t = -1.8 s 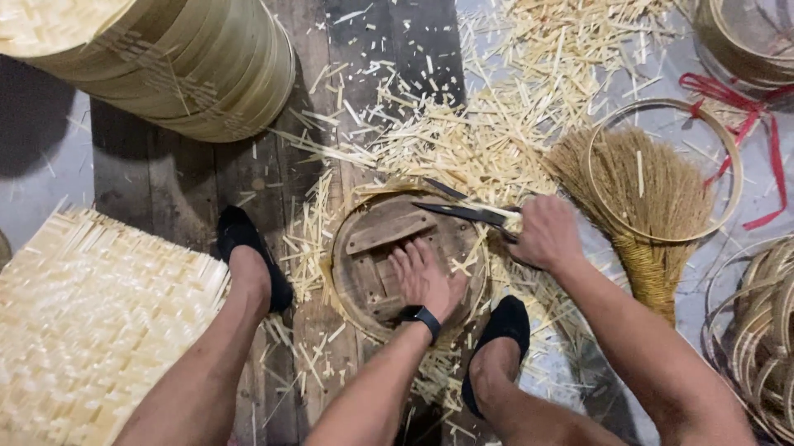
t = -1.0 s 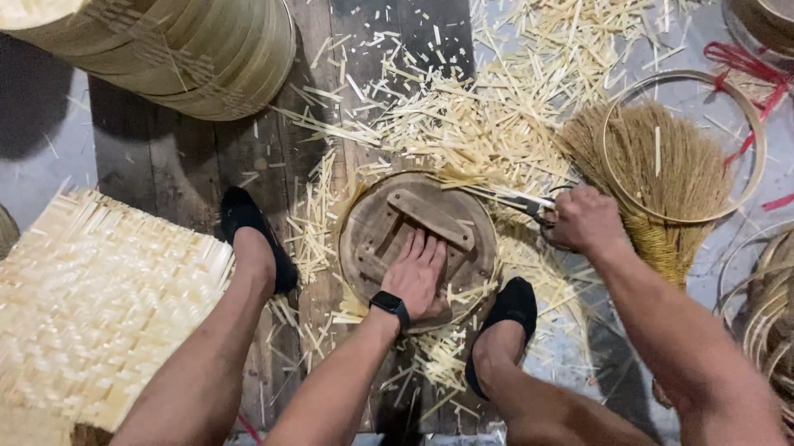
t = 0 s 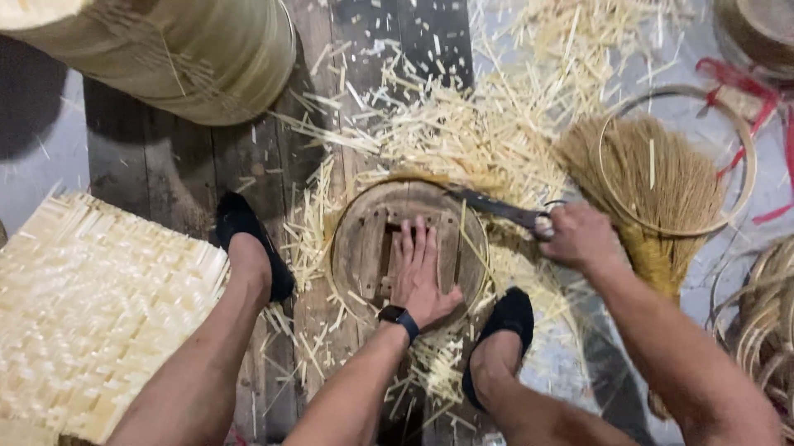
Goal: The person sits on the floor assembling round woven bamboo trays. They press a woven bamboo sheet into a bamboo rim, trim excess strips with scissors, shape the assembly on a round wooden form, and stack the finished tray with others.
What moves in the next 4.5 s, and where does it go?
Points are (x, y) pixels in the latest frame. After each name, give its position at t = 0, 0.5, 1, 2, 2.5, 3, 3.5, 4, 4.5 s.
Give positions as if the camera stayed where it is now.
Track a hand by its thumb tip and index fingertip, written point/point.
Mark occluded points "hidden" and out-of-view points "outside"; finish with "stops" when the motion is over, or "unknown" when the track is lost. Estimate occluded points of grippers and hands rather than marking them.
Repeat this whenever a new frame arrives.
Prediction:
large black scissors: (516, 216) (506, 216) (501, 227) (537, 215) (516, 213) (513, 212) (519, 207) (527, 196) (541, 197)
round wooden form: (408, 253) (411, 255) (413, 256) (411, 252) (413, 252) (414, 254) (412, 256) (411, 265) (422, 275)
round woven bamboo tray: (408, 254) (411, 256) (413, 257) (411, 253) (413, 253) (414, 255) (412, 257) (411, 266) (422, 276)
left hand: (458, 286)/(431, 222) (445, 304)/(442, 235) (452, 300)/(444, 243) (475, 276)/(426, 231) (463, 307)/(435, 244) (445, 319)/(439, 258) (418, 321)/(437, 275) (400, 308)/(430, 288) (446, 199)/(443, 192)
right hand: (540, 228)/(559, 219) (521, 226)/(548, 224) (517, 250)/(544, 239) (550, 237)/(568, 228) (541, 230)/(559, 230) (539, 229)/(556, 223) (545, 223)/(560, 220) (554, 218)/(563, 219) (521, 253)/(532, 247)

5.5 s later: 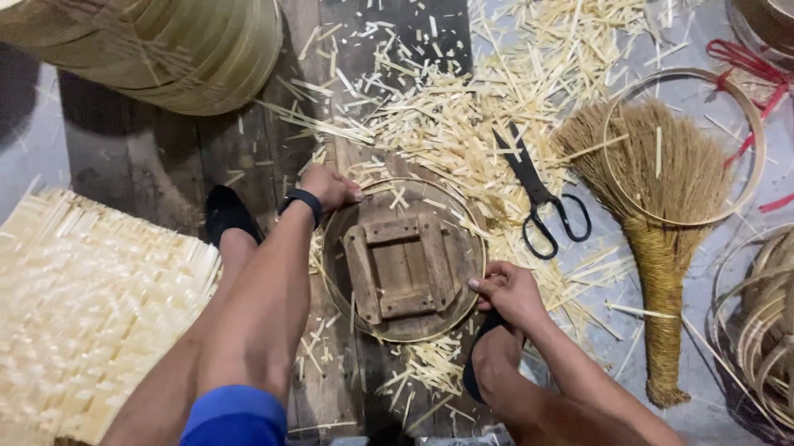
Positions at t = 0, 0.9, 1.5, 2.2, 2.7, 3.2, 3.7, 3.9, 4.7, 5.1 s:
round wooden form: (402, 259) (409, 238) (394, 231) (460, 247) (407, 260) (394, 229) stops
round woven bamboo tray: (402, 260) (412, 237) (392, 229) (321, 174) (386, 225) (441, 167) outside outside outside outside
square woven bamboo sheet: (87, 312) (87, 312) (87, 312) (87, 312) (87, 312) (87, 312) (87, 312) (87, 312) (39, 330) (86, 313)
left hand: (360, 199)/(356, 195) (378, 307)/(372, 302) (352, 267)/(334, 272) (198, 152)/(221, 195) (375, 195)/(348, 177) (393, 261)/(406, 235) outside outside (165, 270)/(135, 225) (175, 319)/(158, 302)
right hand: (473, 282)/(479, 280) (484, 264)/(488, 268) (422, 233)/(419, 222) (526, 258)/(485, 245) (485, 288)/(475, 305) (482, 284)/(476, 299) (483, 283)/(476, 292) stops

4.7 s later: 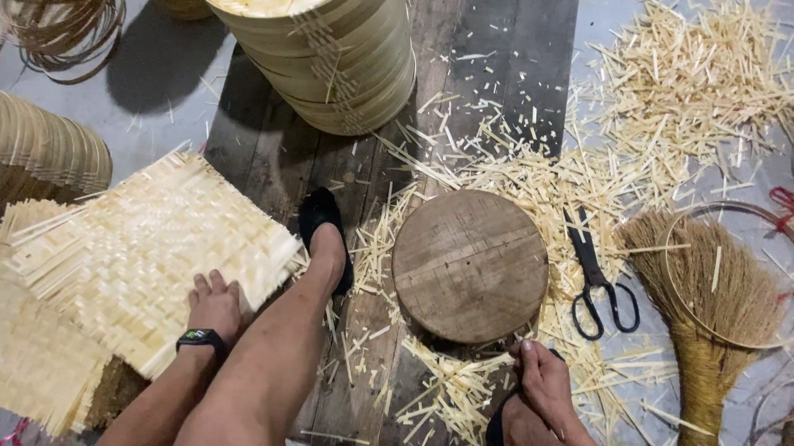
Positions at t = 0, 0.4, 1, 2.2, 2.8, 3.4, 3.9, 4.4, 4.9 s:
square woven bamboo sheet: (161, 260) (179, 263) (426, 239) (531, 283) (475, 272) (480, 284) (493, 282) stops
thin bamboo rim hoop: (737, 275) (737, 275) (737, 275) (737, 275) (737, 275) (672, 226) (552, 268) (531, 272) (528, 293)
left hand: (279, 243)/(276, 200) (251, 291)/(242, 272) (388, 316)/(403, 290) (501, 341)/(505, 338) (401, 265)/(383, 263) (412, 215)/(393, 204) (434, 223)/(452, 233) (426, 221)/(435, 233) (420, 237)/(427, 265)
right hand: (525, 344)/(513, 354) (529, 346)/(519, 355) (578, 324)/(547, 323) (474, 308)/(481, 274) (544, 298)/(556, 279) (719, 332)/(704, 316) (701, 257)/(682, 238) (680, 256)/(645, 248) (678, 262)/(637, 263)

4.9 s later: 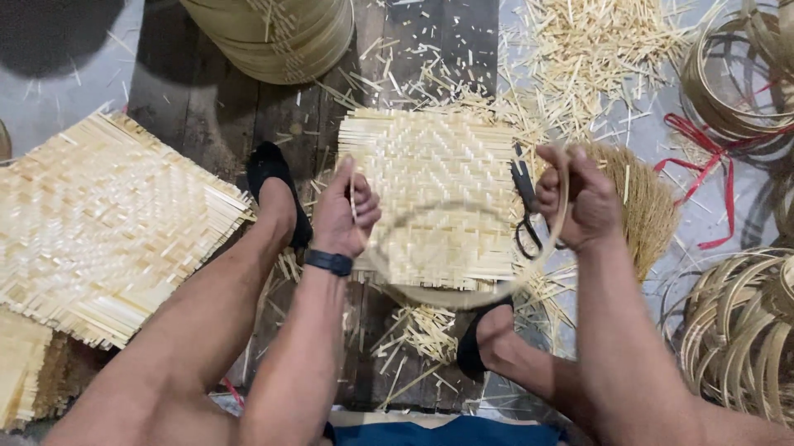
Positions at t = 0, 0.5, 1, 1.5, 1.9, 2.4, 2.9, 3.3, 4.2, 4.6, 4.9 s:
square woven bamboo sheet: (427, 198) (427, 198) (427, 198) (427, 198) (427, 198) (427, 198) (427, 198) (429, 169) (431, 179) (439, 181) (412, 200)
thin bamboo rim hoop: (458, 204) (457, 212) (436, 210) (417, 189) (415, 188) (417, 192) (418, 196) (428, 190) (425, 210) (432, 203) (408, 204)
left hand: (347, 163)/(358, 190) (349, 173)/(354, 202) (330, 158)/(346, 170) (337, 192)/(334, 180) (341, 196)/(333, 184) (343, 202)/(336, 192) (344, 203)/(339, 193) (423, 125)/(419, 115) (415, 130)/(405, 144) (379, 130)/(369, 151) (337, 141)/(333, 163)
right hand: (578, 149)/(547, 158) (556, 146)/(537, 168) (540, 168)/(514, 173) (489, 190)/(496, 173) (488, 183)/(496, 178) (491, 189)/(498, 186) (492, 189)/(497, 189) (386, 274)/(391, 224) (460, 139)/(458, 146) (517, 148)/(502, 148) (607, 137)/(604, 142)

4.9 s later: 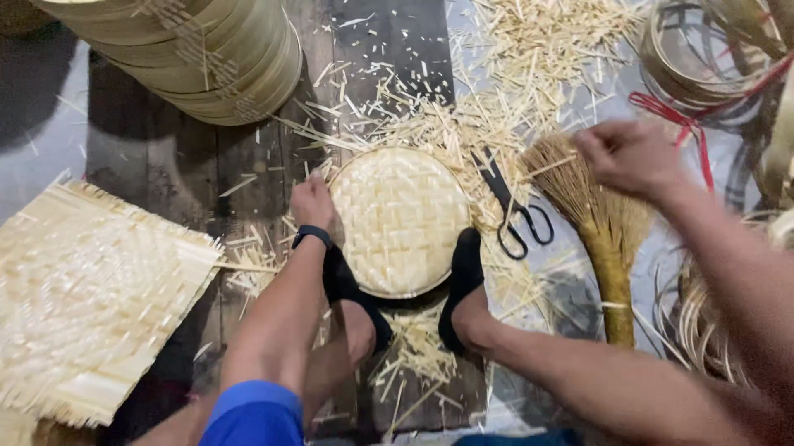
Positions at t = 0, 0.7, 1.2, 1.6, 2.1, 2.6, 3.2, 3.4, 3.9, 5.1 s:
large black scissors: (506, 202) (506, 202) (506, 202) (500, 204) (517, 244) (472, 215) (465, 216) (467, 222) (451, 203) (484, 207)
round wooden form: hidden hidden (411, 238) (402, 240) (389, 244) (385, 246) (391, 244) stops
square woven bamboo sheet: (397, 223) (393, 234) (411, 242) (402, 244) (389, 248) (385, 249) (391, 247) stops
thin bamboo rim hoop: (397, 223) (393, 235) (392, 239) (391, 243) (389, 248) (385, 249) (391, 247) stops
left hand: (318, 172)/(318, 193) (296, 211)/(310, 226) (345, 221)/(341, 215) (426, 214)/(365, 200) (439, 245)/(408, 202) (432, 253)/(410, 204) (435, 272)/(431, 218) (434, 272)/(430, 218) (427, 276)/(427, 223) (431, 286)/(410, 241)
right hand: (579, 138)/(578, 143) (475, 206)/(452, 216) (500, 212)/(477, 221) (513, 235)/(537, 221) (506, 276)/(518, 270) (491, 233)/(507, 236) (483, 242)/(502, 229) (479, 248)/(502, 239) (474, 223)/(492, 218) (498, 220)/(510, 216)

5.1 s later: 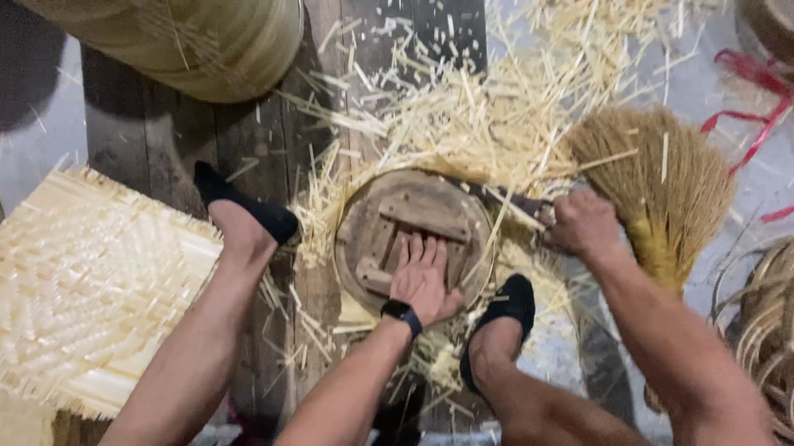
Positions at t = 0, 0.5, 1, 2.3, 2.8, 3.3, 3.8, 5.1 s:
large black scissors: (526, 204) (524, 210) (520, 204) (508, 205) (493, 195) (504, 200) (484, 203) (505, 200)
left hand: (456, 294)/(435, 241) (434, 314)/(440, 259) (434, 308)/(440, 263) (470, 264)/(427, 203) (460, 279)/(435, 210) (443, 296)/(445, 232) (458, 263)/(408, 225) (420, 306)/(436, 257)
right hand: (543, 217)/(560, 213) (545, 216)/(565, 208) (548, 207)/(565, 210) (528, 227)/(553, 217) (519, 222)/(546, 213) (524, 210)/(548, 210) (512, 217)/(532, 209) (519, 223)/(553, 210)

